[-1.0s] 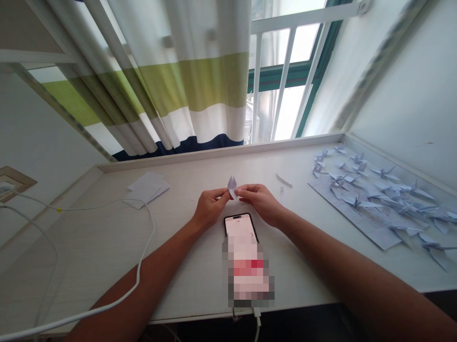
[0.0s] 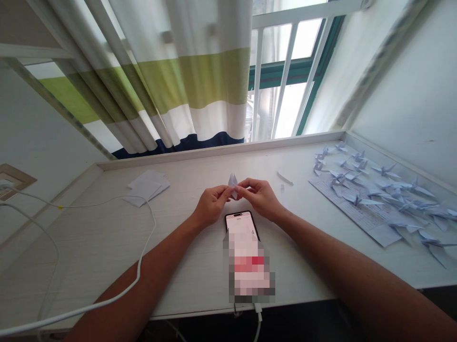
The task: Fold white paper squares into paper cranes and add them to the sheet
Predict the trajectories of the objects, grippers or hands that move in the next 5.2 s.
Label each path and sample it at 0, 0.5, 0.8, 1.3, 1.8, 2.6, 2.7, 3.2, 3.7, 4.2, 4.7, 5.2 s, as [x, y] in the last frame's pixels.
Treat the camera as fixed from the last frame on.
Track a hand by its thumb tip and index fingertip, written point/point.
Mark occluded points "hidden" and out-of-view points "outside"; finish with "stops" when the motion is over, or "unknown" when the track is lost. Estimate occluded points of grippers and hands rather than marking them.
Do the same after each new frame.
white paper crane: [233, 186] [234, 186] [233, 185] [240, 193] [241, 195] [236, 189] [236, 188] [234, 186] [236, 187] [234, 195] [236, 198] [237, 189]
left hand: [235, 188]/[240, 195] [232, 185]/[237, 192] [235, 188]/[235, 189] [238, 197]/[239, 192] [239, 200]/[236, 196] [234, 188]/[234, 184] [235, 188]/[233, 185] [236, 185]/[233, 182] [237, 187]/[235, 185] [232, 188]/[234, 182] [231, 192]/[228, 190] [234, 191]/[234, 190]
right hand: [233, 188]/[235, 192] [235, 186]/[236, 191] [236, 185]/[235, 189] [244, 185]/[242, 191] [246, 187]/[246, 193] [237, 192]/[239, 198] [235, 193]/[237, 200] [233, 187]/[232, 192] [235, 185]/[238, 191] [236, 196]/[235, 200] [236, 196]/[237, 200] [235, 193]/[234, 194]

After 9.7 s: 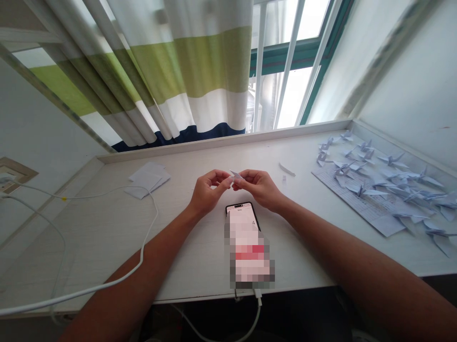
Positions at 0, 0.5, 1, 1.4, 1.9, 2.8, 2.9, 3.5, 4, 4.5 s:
white paper crane: [236, 178] [237, 177] [234, 181] [233, 180] [235, 187] [236, 186] [234, 185] [237, 182] [235, 181] [238, 185]
left hand: [232, 179]/[231, 179] [231, 177]/[232, 183] [230, 178]/[230, 181] [233, 176]/[233, 176] [234, 179]/[232, 186] [234, 179]/[231, 185] [234, 178]/[230, 184] [234, 185]/[234, 178] [235, 183]/[234, 172] [239, 186]/[239, 178]

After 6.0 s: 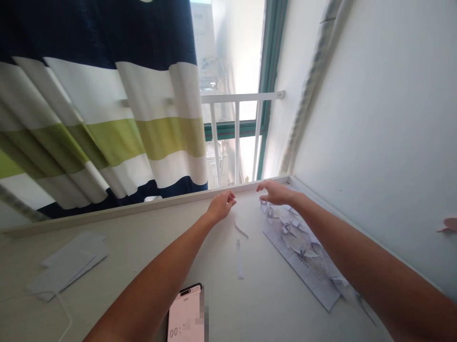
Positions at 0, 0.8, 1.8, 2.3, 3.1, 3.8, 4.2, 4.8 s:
white paper square: [70, 266] [44, 275] [45, 282] [56, 278] [57, 273] [50, 275] [53, 277] [46, 278]
left hand: [236, 200]/[235, 201] [25, 299]/[18, 281] [32, 303]/[46, 286] [34, 293]/[54, 277] [20, 294]/[38, 283] [24, 295]/[25, 300] [13, 298]/[24, 305] [21, 293]/[30, 294]
right hand: [262, 197]/[258, 192] [26, 306]/[54, 270] [53, 291]/[69, 286] [62, 275]/[63, 277] [61, 258]/[59, 263] [48, 253]/[57, 252] [57, 250]/[62, 253] [70, 252]/[76, 251]

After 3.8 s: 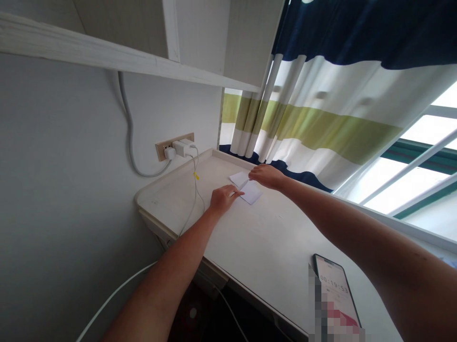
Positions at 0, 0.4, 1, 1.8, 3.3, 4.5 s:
white paper square: [250, 191] [251, 193] [250, 191] [264, 192] [342, 221] [347, 227]
left hand: [243, 193]/[238, 195] [243, 192]/[238, 197] [240, 190]/[239, 193] [254, 182]/[253, 186] [318, 212]/[310, 215] [322, 217]/[316, 212]
right hand: [251, 179]/[251, 180] [254, 179]/[250, 182] [255, 185]/[253, 185] [282, 181]/[283, 176] [346, 227]/[335, 224] [352, 229]/[345, 220]

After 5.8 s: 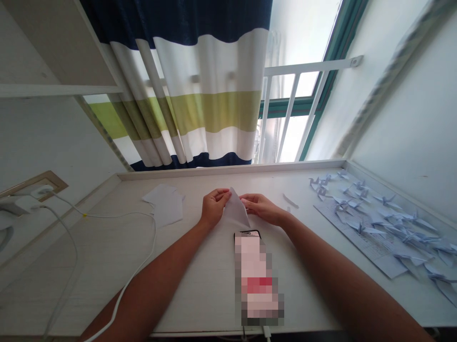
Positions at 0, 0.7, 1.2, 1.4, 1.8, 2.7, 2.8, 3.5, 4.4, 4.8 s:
white paper square: [236, 209] [245, 200] [243, 199] [243, 198] [242, 199] [241, 200] [242, 199] [246, 203] stops
left hand: [232, 193]/[230, 192] [242, 205]/[240, 201] [239, 204]/[236, 200] [239, 205]/[235, 201] [239, 204]/[237, 212] [236, 201]/[239, 213] [237, 202]/[239, 213] [238, 206]/[239, 218] stops
right hand: [241, 203]/[234, 203] [244, 193]/[244, 198] [241, 198]/[241, 202] [242, 195]/[242, 199] [243, 195]/[243, 200] [242, 197]/[244, 203] [243, 196]/[244, 202] [251, 187]/[249, 193] [254, 186]/[250, 191] [255, 186]/[253, 190]

